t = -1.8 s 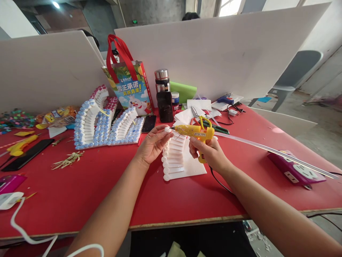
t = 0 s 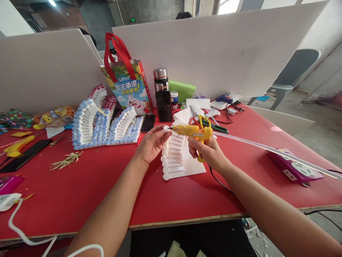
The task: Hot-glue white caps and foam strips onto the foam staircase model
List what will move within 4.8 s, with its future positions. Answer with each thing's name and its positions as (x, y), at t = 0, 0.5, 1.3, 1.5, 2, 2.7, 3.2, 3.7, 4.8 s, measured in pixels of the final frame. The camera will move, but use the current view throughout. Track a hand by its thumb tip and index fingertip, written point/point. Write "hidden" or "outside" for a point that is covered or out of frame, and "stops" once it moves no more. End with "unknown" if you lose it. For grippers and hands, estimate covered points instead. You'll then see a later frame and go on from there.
yellow hot glue gun: (196, 133) (202, 133) (246, 142) stops
small white cap: (166, 128) (163, 125) (163, 123) (163, 125) (159, 124) (168, 125) (169, 126) (170, 128) (163, 132)
left hand: (165, 132)/(164, 127) (163, 129)/(161, 125) (162, 128)/(161, 125) (166, 130)/(164, 127) (164, 128)/(162, 127) (170, 130)/(167, 130) (171, 131)/(169, 130) (172, 132)/(170, 131) (167, 133)/(165, 133)
right hand: (189, 138)/(195, 153) (193, 137)/(195, 150) (236, 146)/(254, 160) (238, 150)/(255, 161) (241, 190)/(241, 166) (184, 129)/(189, 120) (183, 130)/(186, 121) (183, 130)/(187, 121) (170, 134)/(165, 137)

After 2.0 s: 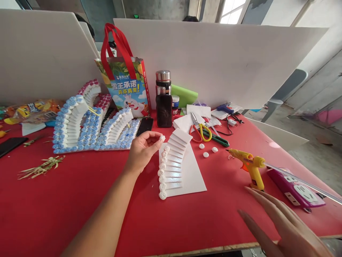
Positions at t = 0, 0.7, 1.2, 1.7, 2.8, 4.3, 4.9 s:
white foam staircase model: (175, 165) (174, 165) (175, 165) (174, 165) (175, 172) (177, 171) (178, 171)
small white cap: (162, 138) (167, 140) (167, 141) (168, 143) (165, 147) (168, 147) (168, 147)
left hand: (165, 140)/(162, 136) (171, 140)/(168, 140) (172, 142)/(169, 140) (172, 143)/(170, 141) (167, 143)/(165, 142) (172, 148)/(166, 143) (172, 147)/(167, 143)
right hand: (248, 218)/(248, 189) (186, 140)/(191, 130) (185, 142)/(188, 131) (185, 141)/(188, 131) (171, 144)/(164, 148) (172, 144)/(168, 147) (174, 145)/(170, 149)

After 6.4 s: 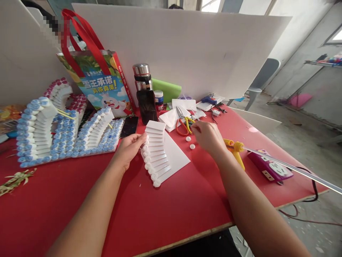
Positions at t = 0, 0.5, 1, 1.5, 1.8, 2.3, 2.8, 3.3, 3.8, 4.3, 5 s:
yellow hot glue gun: (234, 147) (234, 147) (234, 147) (234, 147) (234, 147) (234, 147) (230, 143) (195, 133) (191, 142) stops
small white cap: (188, 138) (188, 139) (168, 141) (163, 151) (172, 155) (169, 143) (167, 140) (153, 133) (157, 135) stops
left hand: (148, 133)/(148, 140) (154, 136)/(152, 131) (170, 144)/(168, 141) (170, 150)/(167, 150) (182, 159)/(176, 157) (170, 146)/(168, 140) (167, 145)/(166, 137) (153, 134)/(154, 129) (156, 137)/(156, 131) (156, 137)/(156, 132) (159, 137)/(158, 132)
right hand: (196, 129)/(193, 133) (191, 139)/(188, 139) (172, 144)/(167, 141) (175, 152)/(163, 149) (183, 161)/(169, 153) (239, 170)/(250, 173) (221, 149)/(229, 158) (186, 142)/(187, 153) (181, 152)/(186, 163) (182, 150)/(188, 164) (182, 150)/(189, 161)

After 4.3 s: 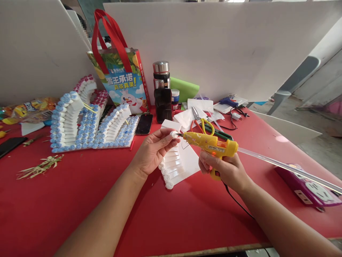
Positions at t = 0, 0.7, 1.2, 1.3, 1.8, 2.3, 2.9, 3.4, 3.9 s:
yellow hot glue gun: (214, 145) (216, 145) (216, 145) (216, 145) (216, 147) (216, 147) (241, 147) hidden hidden
left hand: (174, 136)/(174, 131) (177, 137)/(176, 132) (176, 137)/(175, 132) (176, 136)/(174, 132) (176, 136)/(174, 131) (176, 136)/(173, 131) (174, 134)/(172, 129) (179, 138)/(179, 133) (180, 143)/(180, 137)
right hand: (201, 154)/(207, 169) (201, 153)/(208, 167) (201, 154)/(208, 167) (202, 154)/(209, 167) (201, 155)/(208, 170) (202, 156)/(208, 169) (225, 151)/(224, 161) unknown

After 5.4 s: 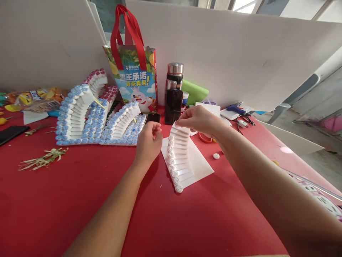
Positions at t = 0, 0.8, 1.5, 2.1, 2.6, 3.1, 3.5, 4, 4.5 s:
white foam staircase model: (182, 157) (181, 159) (182, 158) (182, 160) (183, 161) (183, 161) (184, 161) (184, 161) (190, 162)
small white cap: (176, 125) (172, 133) (173, 132) (172, 135) stops
left hand: (161, 132)/(163, 127) (176, 136)/(169, 134) (175, 137)/(168, 134) (175, 137)/(166, 133) (176, 137)/(168, 133) (174, 132)/(173, 138) (178, 134)/(175, 137) (178, 134)/(176, 137) (170, 125)/(168, 128)
right hand: (179, 126)/(185, 126) (174, 132)/(177, 132) (173, 120)/(174, 125) (174, 131)/(170, 135) (176, 131)/(170, 134) (193, 144)/(192, 140) (192, 147)/(190, 134) (191, 149)/(190, 134) (230, 162)/(232, 168)

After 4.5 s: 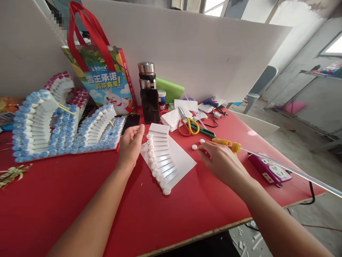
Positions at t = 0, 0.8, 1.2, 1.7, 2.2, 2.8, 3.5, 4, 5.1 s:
yellow hot glue gun: (230, 146) (230, 146) (230, 146) (228, 147) (229, 132) (193, 134) (232, 111) (237, 108) (191, 135)
small white cap: (194, 147) (191, 146) (181, 150) (159, 130) (148, 126) (155, 130) (199, 145) (199, 143) (157, 131)
left hand: (144, 125)/(144, 129) (177, 147)/(178, 144) (186, 152)/(183, 149) (159, 134)/(159, 124) (147, 129)/(147, 121) (156, 131)/(156, 127) (198, 144)/(199, 148) (199, 134)/(199, 136) (157, 132)/(158, 127)
right hand: (202, 152)/(204, 157) (194, 150)/(193, 150) (192, 159)/(187, 151) (226, 159)/(234, 162) (214, 140)/(212, 147) (185, 140)/(184, 151) (224, 111)/(219, 120) (233, 106)/(225, 117) (185, 142)/(184, 152)

